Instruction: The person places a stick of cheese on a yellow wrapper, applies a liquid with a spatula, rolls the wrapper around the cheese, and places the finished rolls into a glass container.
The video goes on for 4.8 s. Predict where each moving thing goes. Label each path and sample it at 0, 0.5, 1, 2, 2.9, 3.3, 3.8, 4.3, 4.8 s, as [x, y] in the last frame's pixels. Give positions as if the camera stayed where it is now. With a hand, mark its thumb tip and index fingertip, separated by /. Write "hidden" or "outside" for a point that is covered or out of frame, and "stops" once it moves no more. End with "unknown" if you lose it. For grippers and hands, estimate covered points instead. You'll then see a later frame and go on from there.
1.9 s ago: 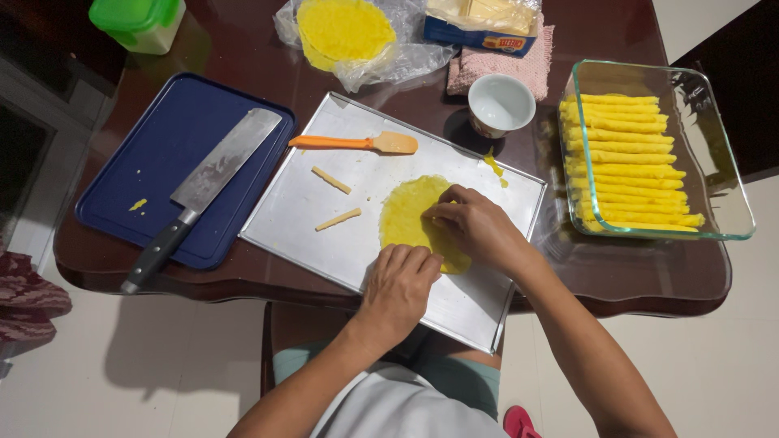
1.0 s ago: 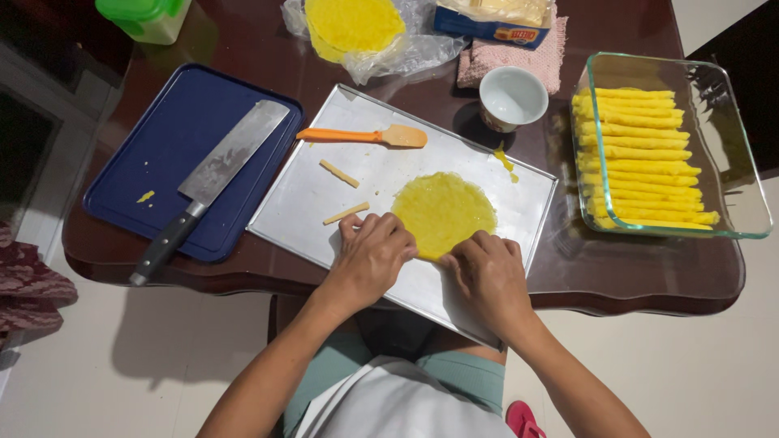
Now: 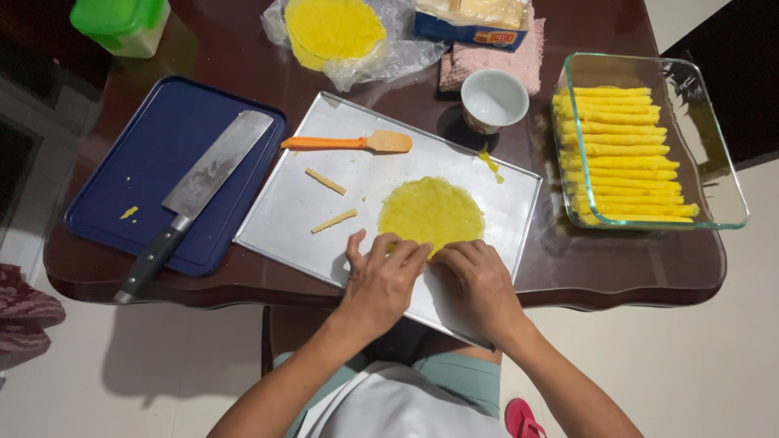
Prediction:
yellow spring roll wrapper: [431, 215] [429, 214] [428, 221] [412, 230] [413, 232] [415, 229] [418, 227] [432, 223] [436, 221]
left hand: [419, 270]/[428, 250] [409, 254]/[421, 252] [409, 262]/[419, 261] [422, 283]/[425, 272] [459, 317]/[426, 267] [462, 320]/[429, 259] [459, 319]/[433, 259] [460, 318]/[432, 255] [463, 318]/[439, 244]
right hand: [445, 276]/[436, 256] [443, 272]/[435, 249] [439, 272]/[437, 258] [428, 247]/[428, 232] [424, 238]/[442, 225] [429, 241]/[439, 220] [437, 232]/[438, 206] [448, 273]/[444, 253] [450, 275]/[451, 260]

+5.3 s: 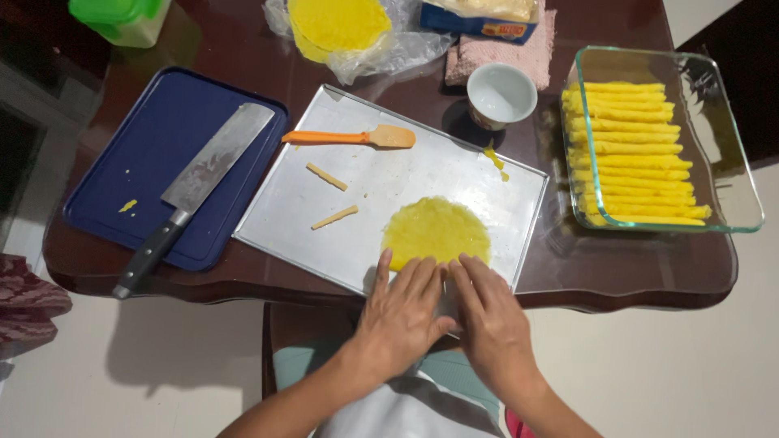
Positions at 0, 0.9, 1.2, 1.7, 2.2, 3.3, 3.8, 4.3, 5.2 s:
yellow spring roll wrapper: [437, 234] [437, 252] [437, 251] [430, 264] [425, 267] [429, 270] stops
orange spatula: [351, 137] [351, 137] [351, 137] [350, 116] [471, 82] [453, 83] [468, 108] [417, 152] [432, 233]
left hand: [454, 328]/[440, 267] [390, 293]/[398, 246] [336, 175]/[344, 144] [329, 114]/[329, 108] [466, 50]/[464, 44] [450, 78]/[439, 78] [459, 82]/[465, 88] [397, 160]/[391, 160] [416, 242]/[433, 233]
right hand: [457, 313]/[458, 266] [393, 336]/[418, 278] [397, 338]/[421, 282] [403, 346]/[425, 296] [401, 346]/[421, 298] [406, 342]/[424, 301] stops

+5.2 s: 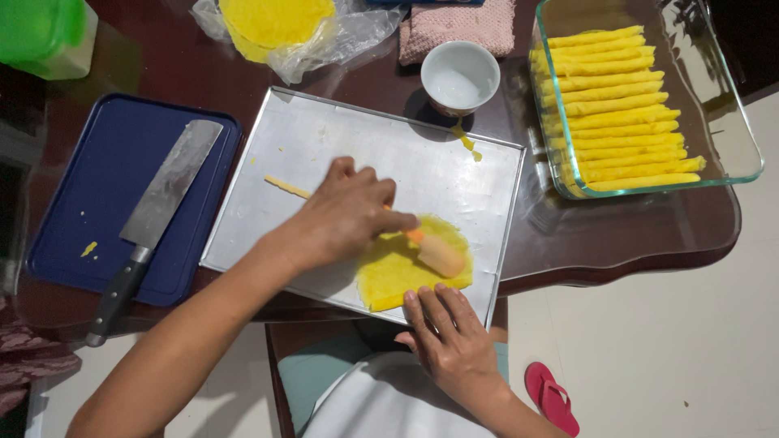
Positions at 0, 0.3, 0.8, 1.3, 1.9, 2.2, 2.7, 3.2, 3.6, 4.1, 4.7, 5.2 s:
yellow spring roll wrapper: [414, 265] [419, 263] [419, 258] [415, 261] [412, 261] [413, 257] [417, 257] [416, 256] [422, 248] [417, 251] [417, 254] [421, 257]
orange spatula: [405, 229] [369, 230] [331, 241] [368, 72] [424, 42] [381, 156] [341, 244] [316, 170] [310, 202] stops
left hand: [393, 237]/[410, 224] [349, 226]/[378, 225] [312, 239]/[340, 234] [345, 74]/[367, 63] [400, 36]/[408, 37] [366, 151]/[382, 155] [319, 236]/[342, 240] [300, 183]/[303, 175] [375, 278]/[379, 267] [393, 283]/[388, 283] [393, 296]/[397, 284] [384, 276]/[385, 272]
right hand: [399, 335]/[411, 295] [400, 336]/[411, 294] [401, 331]/[411, 293] [400, 331]/[409, 294] [399, 332]/[407, 293] [399, 329]/[407, 289] [401, 328]/[410, 293] [423, 316]/[412, 289] [433, 302]/[416, 283] [432, 286]/[424, 276] [438, 289]/[444, 278] [457, 281]/[462, 273]

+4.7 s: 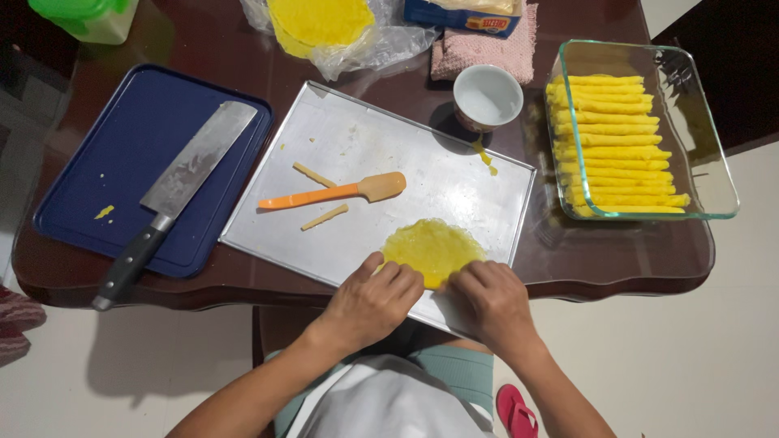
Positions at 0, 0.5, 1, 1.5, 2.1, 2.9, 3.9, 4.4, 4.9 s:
yellow spring roll wrapper: [432, 254] [435, 258] [438, 249] [408, 253] [421, 263] [429, 256] [436, 247] [497, 312] [482, 266]
left hand: [406, 292]/[410, 281] [400, 272]/[401, 269] [409, 277]/[412, 274] [428, 300]/[433, 281] [456, 339]/[432, 277] [430, 288]/[434, 281] [424, 270]/[434, 255] [480, 299]/[486, 293] [484, 311]/[474, 214]
right hand: [448, 290]/[456, 280] [466, 284]/[471, 277] [459, 298]/[452, 271] [443, 284]/[417, 253] [453, 278]/[431, 249] [453, 295]/[447, 275] [461, 279]/[448, 255] [549, 203]/[473, 194] [538, 231]/[487, 169]

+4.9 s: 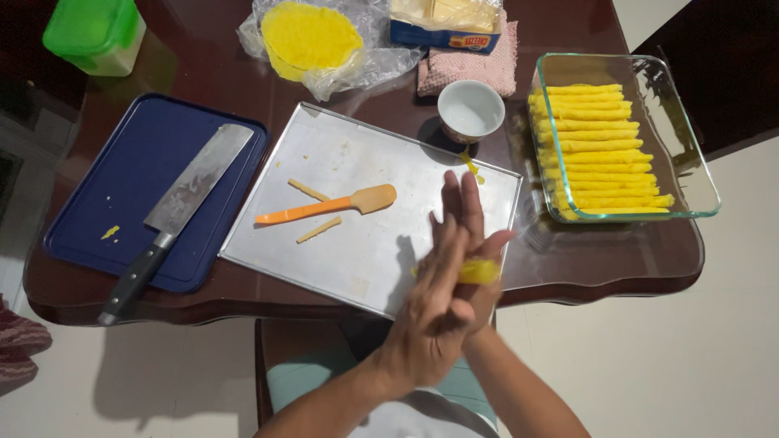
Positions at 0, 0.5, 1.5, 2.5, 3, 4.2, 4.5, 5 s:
yellow spring roll wrapper: [463, 271] [425, 250] [433, 240] [480, 237] [408, 221] [507, 223] [435, 212] [426, 194]
left hand: [461, 314]/[453, 222] [345, 188]/[362, 124] [394, 198]/[379, 112] [465, 240]/[474, 208] [378, 195]/[340, 112] [468, 248]/[475, 213] [405, 196]/[384, 122] [373, 154]/[385, 112]
right hand: [514, 236]/[466, 179] [414, 265]/[412, 239] [460, 250]/[423, 204] [514, 168]/[488, 132] [410, 249]/[406, 196] [549, 163]/[482, 124] [478, 233]/[422, 184] [423, 223]/[425, 204]

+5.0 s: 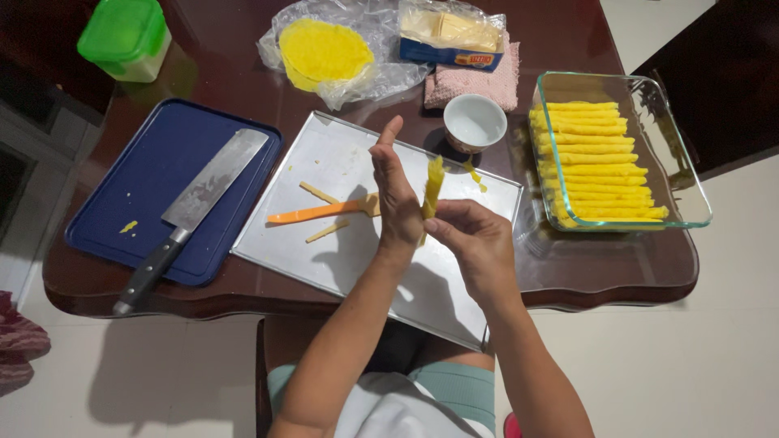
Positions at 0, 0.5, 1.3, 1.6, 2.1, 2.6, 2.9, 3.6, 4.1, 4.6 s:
yellow spring roll wrapper: [432, 197] [433, 201] [455, 214] [460, 214] [476, 216] [489, 213] [479, 214] [484, 209] [493, 155] [498, 177]
orange spatula: [336, 208] [336, 208] [336, 208] [336, 208] [336, 208] [381, 166] [444, 91] [443, 94] [452, 98] [447, 107]
left hand: [384, 157]/[396, 119] [441, 203]/[432, 192] [456, 214]/[454, 197] [462, 216]/[459, 199] [405, 199]/[404, 176] [359, 175]/[372, 165] [453, 107]/[451, 99] [433, 101]/[439, 108] [440, 101]/[448, 111] [440, 114]/[441, 120]
right hand: [429, 225]/[431, 207] [441, 223]/[445, 197] [467, 209]/[459, 205] [468, 208]/[460, 206] [486, 208]/[474, 206] [504, 203]/[487, 200] [495, 206]/[477, 203] [502, 198]/[487, 196] [509, 151]/[497, 147] [514, 173]/[500, 168]

